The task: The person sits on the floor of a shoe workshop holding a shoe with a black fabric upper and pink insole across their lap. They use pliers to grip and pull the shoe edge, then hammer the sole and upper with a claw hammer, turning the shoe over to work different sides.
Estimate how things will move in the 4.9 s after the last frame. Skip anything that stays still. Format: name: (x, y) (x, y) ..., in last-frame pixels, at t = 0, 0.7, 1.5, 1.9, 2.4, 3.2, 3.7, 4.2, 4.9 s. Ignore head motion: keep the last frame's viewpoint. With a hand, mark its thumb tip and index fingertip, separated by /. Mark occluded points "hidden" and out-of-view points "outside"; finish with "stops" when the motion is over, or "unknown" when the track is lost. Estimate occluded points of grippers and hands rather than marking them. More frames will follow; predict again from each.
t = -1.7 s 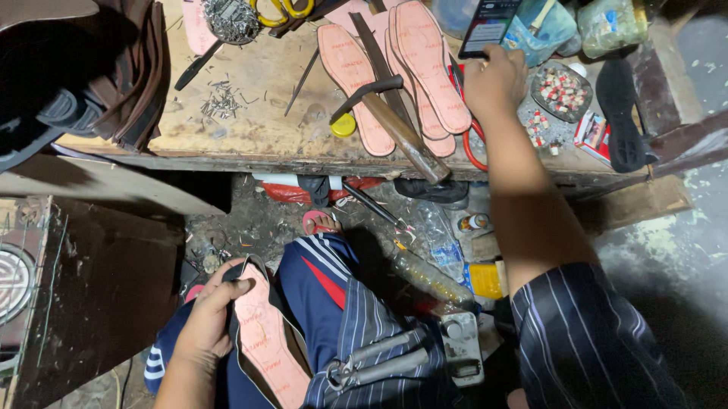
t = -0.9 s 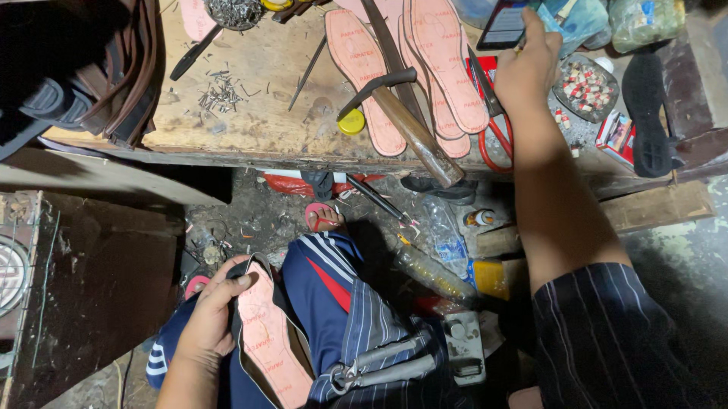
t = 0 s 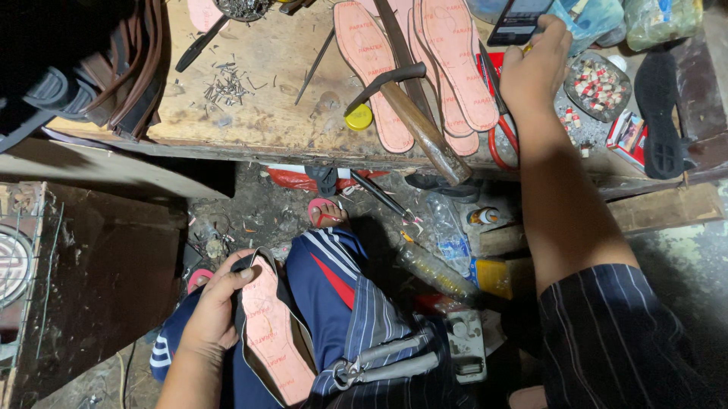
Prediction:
shoe with black upper and pink insole: (272, 332) (273, 330) (270, 331) (270, 330) (272, 330) (274, 329) (257, 336) outside outside
grey-handled metal pliers: (384, 362) (384, 362) (384, 362) (384, 362) (384, 362) (384, 362) (384, 362) (384, 362) (323, 386)
left hand: (249, 271)/(259, 256) (250, 269)/(261, 255) (249, 273)/(259, 254) (248, 274)/(260, 253) (249, 273)/(261, 252) (251, 272)/(264, 253) (230, 287)/(230, 262) (44, 404)/outside outside
right hand: (519, 52)/(545, 16) (517, 52)/(551, 2) (508, 45)/outside (506, 47)/outside (505, 50)/(544, 0) (504, 48)/(545, 2) (512, 86)/(518, 65) (389, 378)/(372, 337) outside

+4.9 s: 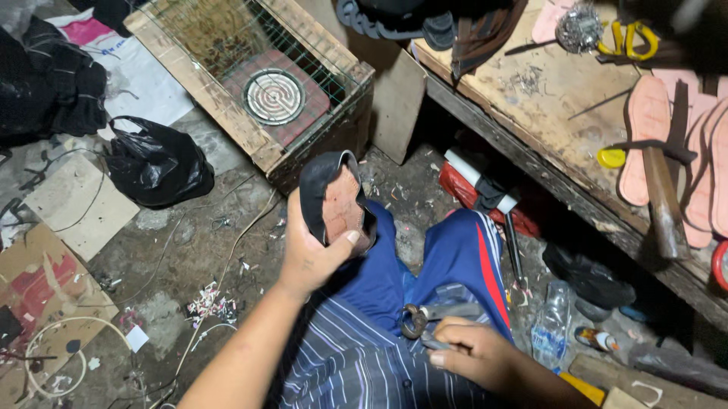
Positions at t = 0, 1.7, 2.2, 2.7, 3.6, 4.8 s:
shoe with black upper and pink insole: (338, 204) (236, 123) (238, 123) (236, 122) (290, 214) (350, 243)
grey-handled metal pliers: (441, 325) hidden hidden hidden (454, 241) (396, 260)
left hand: (352, 231)/(323, 180) (259, 135)/(258, 104) (259, 138)/(257, 107) (257, 135)/(252, 111) (303, 234)/(256, 187) (356, 265)/(370, 219)

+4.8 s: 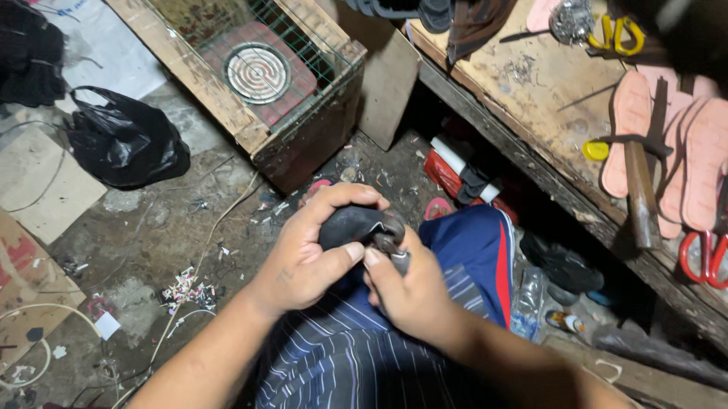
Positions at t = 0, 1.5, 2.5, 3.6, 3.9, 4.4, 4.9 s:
shoe with black upper and pink insole: (350, 231) (380, 186) (442, 227) (418, 221) (425, 223) (439, 231) (445, 230)
grey-handled metal pliers: (391, 248) (413, 206) (469, 261) (423, 268) (477, 287) (471, 261) (464, 254)
left hand: (355, 253)/(372, 207) (392, 199)/(390, 152) (439, 233)/(443, 208) (417, 222)/(418, 208) (422, 227)/(423, 204) (438, 242)/(436, 212) (447, 240)/(446, 210)
right hand: (371, 253)/(372, 241) (405, 217)/(416, 190) (462, 281)/(467, 237) (411, 292)/(418, 255) (450, 316)/(459, 260) (468, 281)/(461, 244) (464, 263)/(470, 239)

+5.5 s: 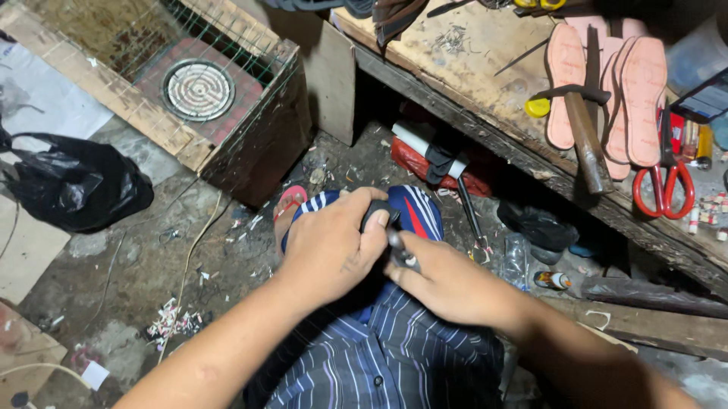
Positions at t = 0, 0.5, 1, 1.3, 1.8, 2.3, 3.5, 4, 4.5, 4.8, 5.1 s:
shoe with black upper and pink insole: (380, 216) (386, 226) (370, 216) (371, 213) (381, 208) (362, 211) (359, 213) (362, 212) (357, 210) (358, 211) (352, 210)
grey-handled metal pliers: (404, 252) (421, 246) (391, 255) (396, 244) (399, 237) (365, 279) (357, 267) (372, 249) (363, 264) (367, 251) (355, 251)
left hand: (382, 218)/(381, 199) (390, 233)/(389, 205) (372, 216)/(373, 201) (369, 220)/(364, 202) (380, 215)/(378, 192) (347, 202)/(343, 186) (337, 206)/(344, 190) (350, 223)/(352, 202) (339, 218)/(340, 203) (343, 223)/(344, 206) (336, 218)/(332, 204)
right hand: (396, 276)/(393, 253) (417, 258)/(423, 238) (383, 278)/(389, 259) (393, 268)/(392, 251) (386, 247)/(397, 231) (361, 292)/(344, 265) (358, 286)/(345, 271) (376, 270)/(376, 249) (361, 280)/(351, 269) (362, 268)/(360, 250) (354, 270)/(353, 241)

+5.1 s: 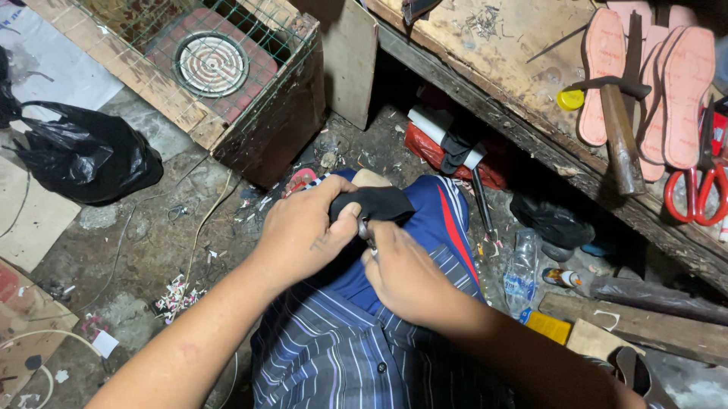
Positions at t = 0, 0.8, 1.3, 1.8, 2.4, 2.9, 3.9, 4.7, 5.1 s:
shoe with black upper and pink insole: (371, 201) (367, 201) (366, 204) (364, 206) (363, 205) (363, 206) (360, 204) stops
grey-handled metal pliers: (370, 242) (373, 255) (361, 244) (366, 255) (358, 251) (369, 261) (354, 245) (365, 255) (364, 268)
left hand: (354, 209)/(350, 193) (343, 209)/(341, 193) (350, 220)/(343, 200) (340, 224)/(339, 201) (342, 221)/(332, 203) (343, 222)/(329, 206) (341, 218)/(315, 212) (336, 220)/(305, 211) (330, 224)/(299, 209)
right hand: (367, 262)/(367, 232) (369, 278)/(352, 256) (367, 263)/(367, 238) (363, 277)/(354, 247) (360, 274)/(358, 252) (360, 267)/(352, 256) (349, 259)/(347, 249) (342, 262)/(354, 269) (361, 288)/(377, 269)

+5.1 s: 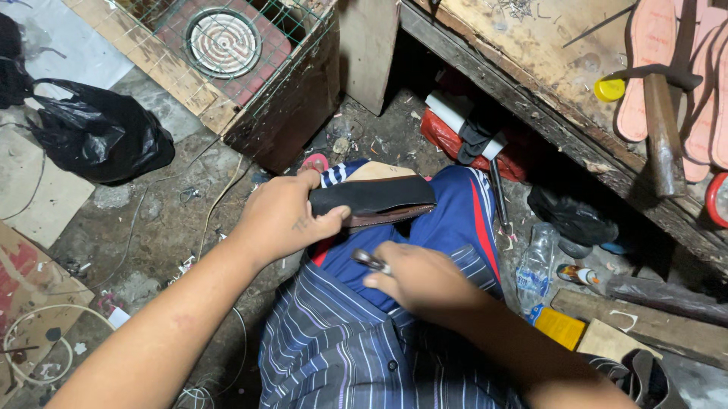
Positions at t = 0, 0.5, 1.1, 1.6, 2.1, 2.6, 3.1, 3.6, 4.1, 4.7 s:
shoe with black upper and pink insole: (370, 197) (368, 250) (403, 232) (409, 232) (407, 236) (409, 236) (378, 204) (416, 210) (420, 211) (423, 221)
grey-handled metal pliers: (377, 264) (472, 311) stops
claw hammer with wooden handle: (662, 126) (662, 126) (566, 198) (600, 207) (496, 190) (573, 209) (498, 226) (574, 250) (550, 272) (552, 256)
left hand: (343, 217)/(311, 200) (362, 241)/(348, 208) (421, 129)/(442, 179) (434, 135)/(449, 176) (434, 129)/(450, 173) (434, 179)/(448, 182) (403, 208)/(411, 181) (430, 194)/(430, 179) (433, 203)/(422, 195) (435, 216)/(411, 197)
right hand: (373, 283)/(389, 264) (579, 235)/(590, 217) (555, 236)/(553, 224) (520, 237)/(511, 247) (509, 215)/(499, 230) (523, 238)/(525, 219) (489, 237)/(473, 214) (542, 268)/(549, 246) (524, 290)/(536, 283) (535, 281)/(536, 280)

